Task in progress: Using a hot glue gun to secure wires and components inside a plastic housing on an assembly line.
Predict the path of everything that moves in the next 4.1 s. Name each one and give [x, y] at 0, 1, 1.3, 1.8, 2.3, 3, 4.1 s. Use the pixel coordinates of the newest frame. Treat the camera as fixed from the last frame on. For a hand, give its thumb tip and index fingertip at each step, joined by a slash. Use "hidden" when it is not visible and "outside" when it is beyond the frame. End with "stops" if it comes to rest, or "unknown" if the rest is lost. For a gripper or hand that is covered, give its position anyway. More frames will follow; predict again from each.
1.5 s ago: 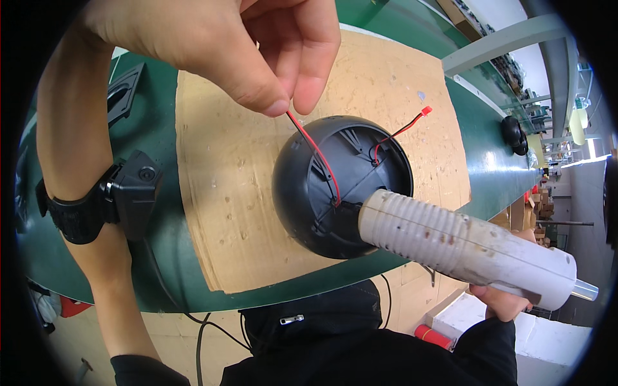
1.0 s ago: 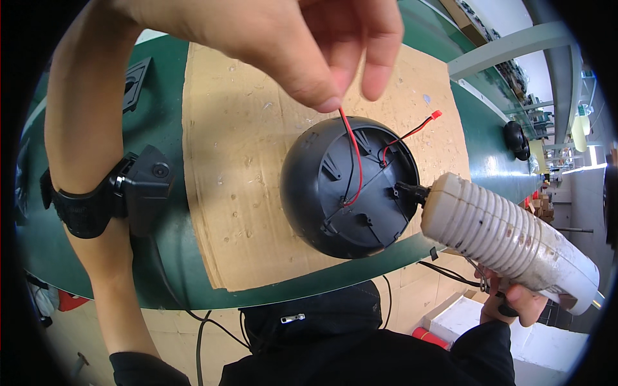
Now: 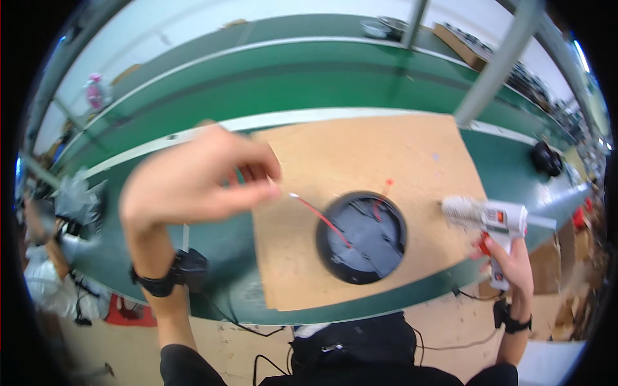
white hot glue gun: [492, 220] [527, 240] [523, 235] [528, 222] [523, 213] [464, 99] [468, 156]
round black plastic housing with red wires: [361, 237] [465, 153] [509, 164] [538, 143] stops
left hand: [269, 197]/[276, 173] [428, 122]/[420, 113] [499, 143]/[490, 139] [435, 170]/[438, 160] [284, 154]/[287, 126] [289, 159]/[297, 129] [293, 156]/[303, 128]
right hand: [489, 235]/[487, 226] [522, 241]/[522, 232] [517, 236]/[516, 228] [526, 227]/[521, 215] [528, 225]/[520, 211] [493, 124]/[476, 118] [489, 180]/[480, 152]

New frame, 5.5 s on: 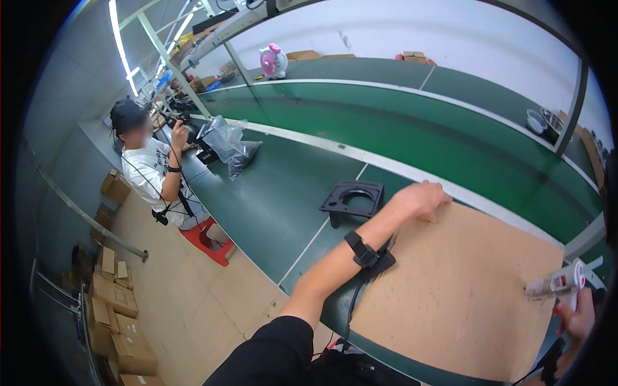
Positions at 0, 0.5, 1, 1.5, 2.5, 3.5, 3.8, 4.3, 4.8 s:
white hot glue gun: [560, 282] [556, 286] [554, 287] [558, 285] [555, 279] [543, 281] [545, 275] [551, 287] [552, 282]
left hand: [429, 220]/[446, 201] [428, 220]/[446, 201] [427, 222]/[446, 201] [428, 222]/[447, 202] [415, 216]/[437, 197] [405, 212]/[429, 191] [406, 212]/[431, 193] [424, 222]/[444, 202] [427, 222]/[445, 201]
right hand: [562, 308]/[569, 292] [559, 310]/[566, 295] [557, 312]/[564, 298] [561, 308]/[569, 296] [551, 303]/[556, 300] [543, 304]/[547, 303] [543, 306]/[545, 313] [547, 318]/[554, 298] [556, 307]/[564, 292]

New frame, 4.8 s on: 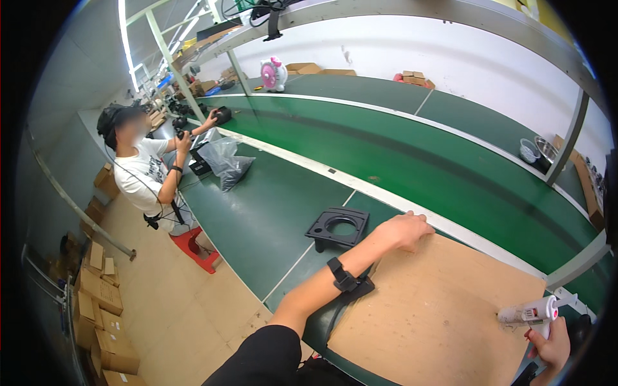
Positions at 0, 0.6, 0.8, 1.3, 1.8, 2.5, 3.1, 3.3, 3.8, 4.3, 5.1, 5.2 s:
left hand: [411, 251]/[430, 231] [410, 250]/[431, 231] [409, 250]/[430, 231] [410, 250]/[432, 232] [410, 258]/[431, 232] [403, 238]/[415, 220] [406, 249]/[406, 246] [410, 251]/[408, 247] [422, 257]/[410, 248] [424, 255]/[411, 246] [424, 259]/[410, 244] [425, 261]/[411, 245]
right hand: [536, 336]/[545, 322] [534, 339]/[543, 324] [534, 339]/[543, 323] [531, 338]/[534, 332] [527, 341]/[527, 340] [527, 345]/[530, 333] [528, 342]/[534, 328] stops

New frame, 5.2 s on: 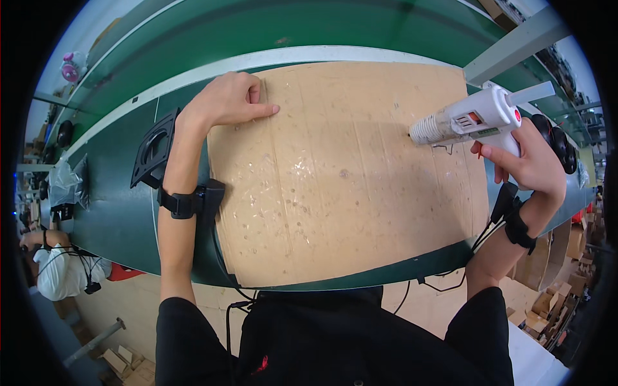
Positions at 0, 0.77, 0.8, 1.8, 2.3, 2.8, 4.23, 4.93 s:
left hand: [273, 111]/[242, 105] [309, 196]/[335, 167] [309, 197]/[335, 167] [310, 190]/[336, 171] [307, 192]/[332, 172] [306, 181]/[331, 167] [325, 165]/[322, 149] [336, 169]/[336, 164]

